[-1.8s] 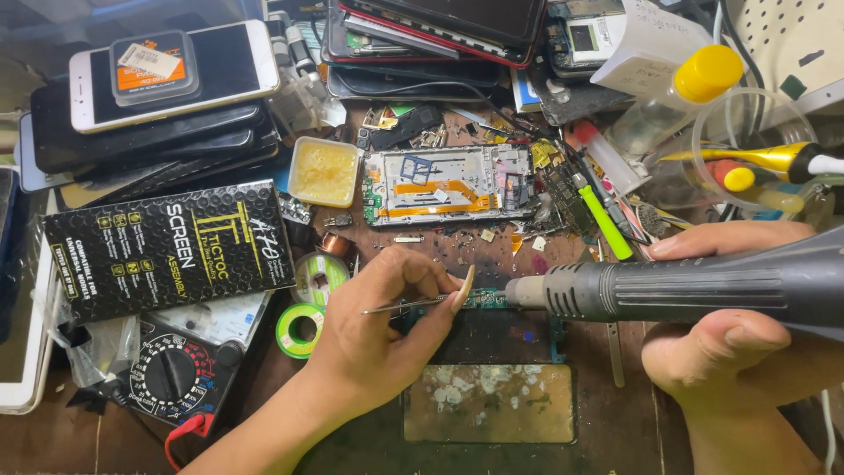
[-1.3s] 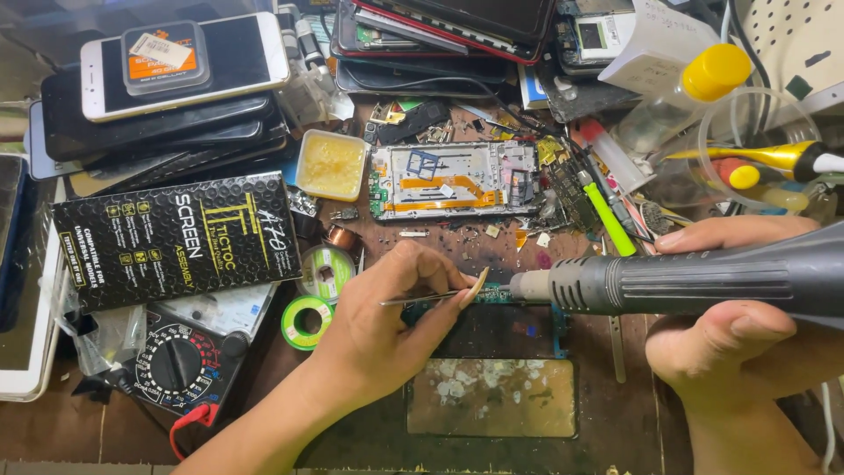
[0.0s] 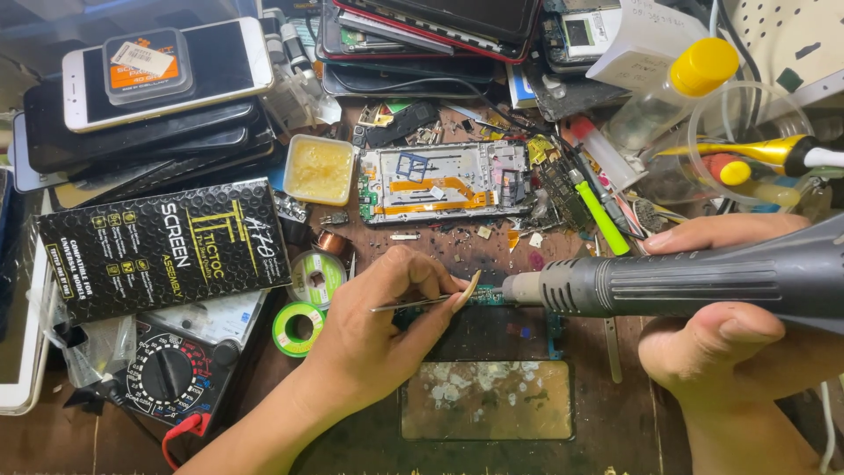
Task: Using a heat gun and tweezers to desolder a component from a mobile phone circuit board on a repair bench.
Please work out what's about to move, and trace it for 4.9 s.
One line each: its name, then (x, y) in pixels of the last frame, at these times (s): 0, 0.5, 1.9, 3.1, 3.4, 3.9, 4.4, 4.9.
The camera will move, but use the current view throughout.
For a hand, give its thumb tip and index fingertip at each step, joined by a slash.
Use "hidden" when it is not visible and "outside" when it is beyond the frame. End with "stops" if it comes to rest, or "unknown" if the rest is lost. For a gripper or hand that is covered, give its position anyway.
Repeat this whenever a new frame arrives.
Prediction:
grey heat gun: (695, 285) (696, 284) (705, 283) (708, 285) stops
right hand: (740, 288)/(682, 294) (744, 291)/(671, 291) (724, 302)/outside (727, 308)/outside (725, 306)/outside (727, 308)/outside (726, 302)/outside (738, 302)/(828, 199)

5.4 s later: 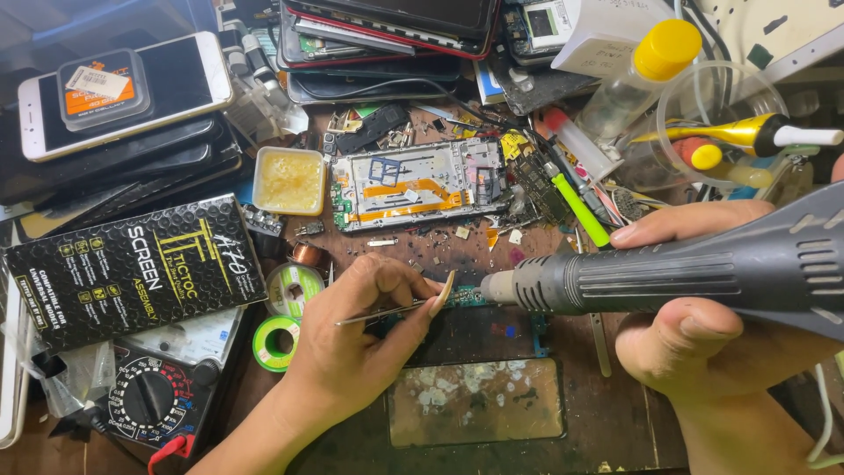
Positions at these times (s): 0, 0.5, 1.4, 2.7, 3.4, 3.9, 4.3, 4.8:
grey heat gun: (673, 277) (673, 277) (674, 277) (673, 278) (668, 278) (671, 277) (667, 280) (654, 279)
right hand: (692, 295)/(737, 204) (695, 303)/(802, 177) (691, 298)/(675, 250) (692, 298)/(707, 224) (681, 293)/(823, 173) (691, 295)/(700, 227) (689, 292)/(642, 293) (698, 292)/(632, 275)

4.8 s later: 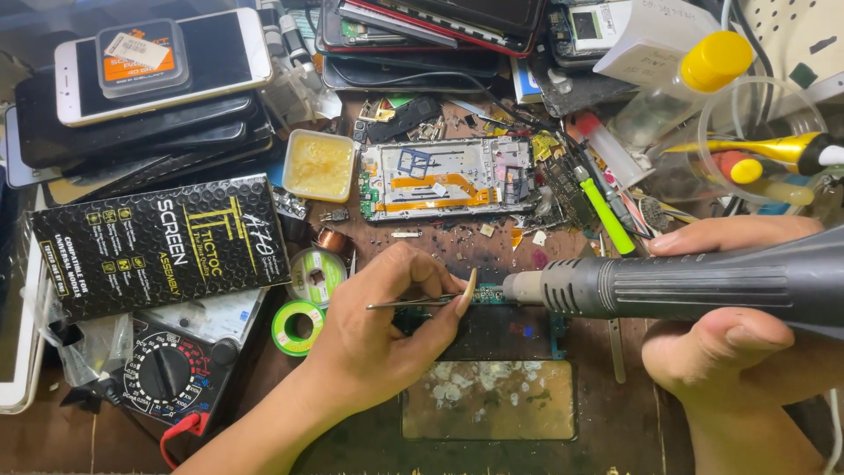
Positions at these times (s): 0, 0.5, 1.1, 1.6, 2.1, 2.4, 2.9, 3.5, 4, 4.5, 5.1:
grey heat gun: (699, 288) (700, 286) (701, 285) (701, 286) (726, 283) (730, 283) (727, 282) (712, 284) (715, 284) (703, 290) (702, 286)
right hand: (755, 302)/(669, 283) (753, 299)/(675, 285) (756, 298)/(672, 287) (758, 301)/(676, 289) (724, 302)/outside (709, 306)/outside (710, 306)/(783, 205) (705, 316)/(664, 283) (703, 307)/(841, 202) (720, 302)/(717, 244) (731, 301)/(699, 294)

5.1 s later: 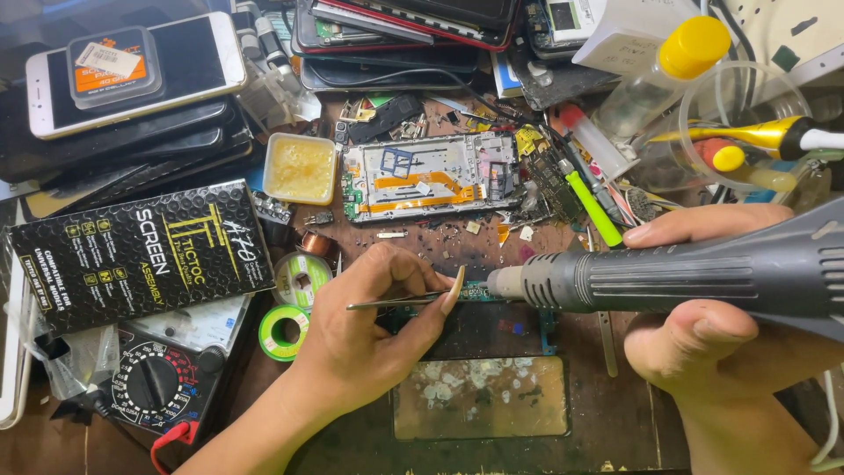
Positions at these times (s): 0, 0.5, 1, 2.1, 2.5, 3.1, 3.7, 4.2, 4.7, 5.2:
grey heat gun: (682, 278) (683, 280) (684, 280) (684, 279) (685, 280) (700, 281) (711, 276) (695, 275) stops
right hand: (707, 294)/(682, 287) (712, 294)/(663, 302) (718, 300)/(679, 301) (711, 299)/(657, 298) (719, 298)/(665, 297) (712, 298)/outside (715, 290)/outside (696, 291)/outside (702, 292)/(809, 187) (698, 290)/(834, 183)

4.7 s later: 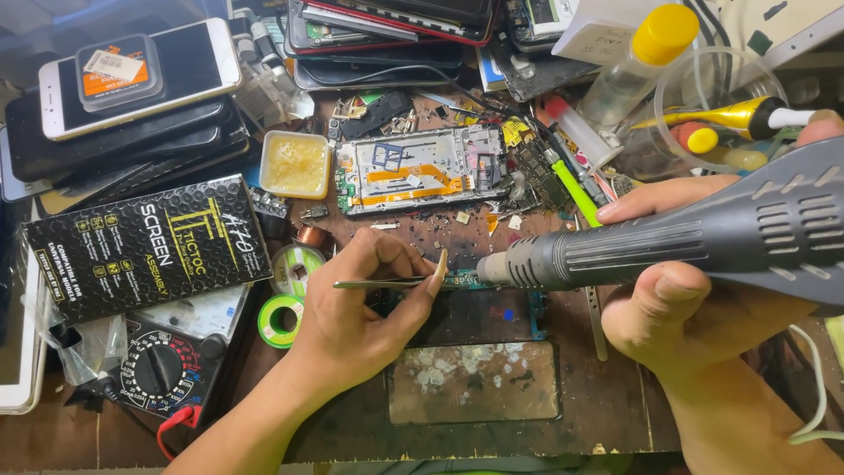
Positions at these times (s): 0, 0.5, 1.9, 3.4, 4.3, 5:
right hand: (655, 256)/(762, 158) (654, 255)/(784, 152) (654, 255)/(818, 154) (685, 256)/(810, 156) (694, 256)/(634, 257) (694, 262)/(637, 261)

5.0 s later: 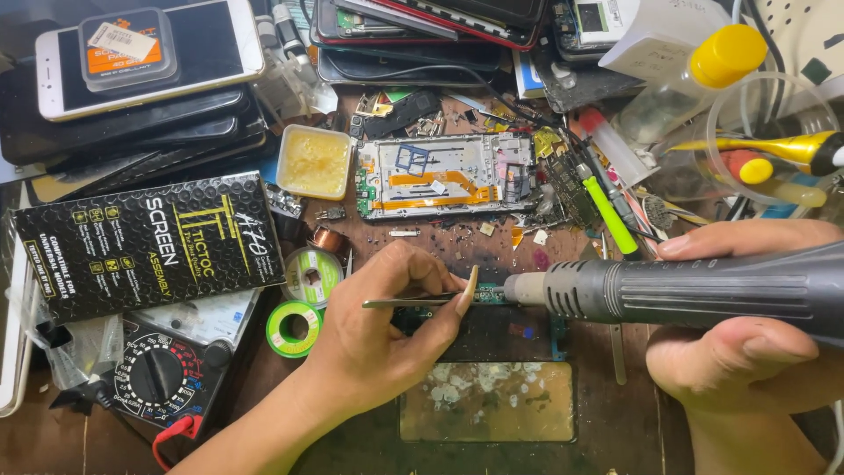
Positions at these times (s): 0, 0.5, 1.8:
grey heat gun: (712, 292) (714, 294) (798, 297)
metal tweezers: (407, 302) (407, 300) (376, 303)
left hand: (465, 302)/(437, 293) (465, 299)/(438, 290) (449, 293)/(412, 286)
right hand: (783, 318)/(688, 297) (784, 323)/(679, 293) outside

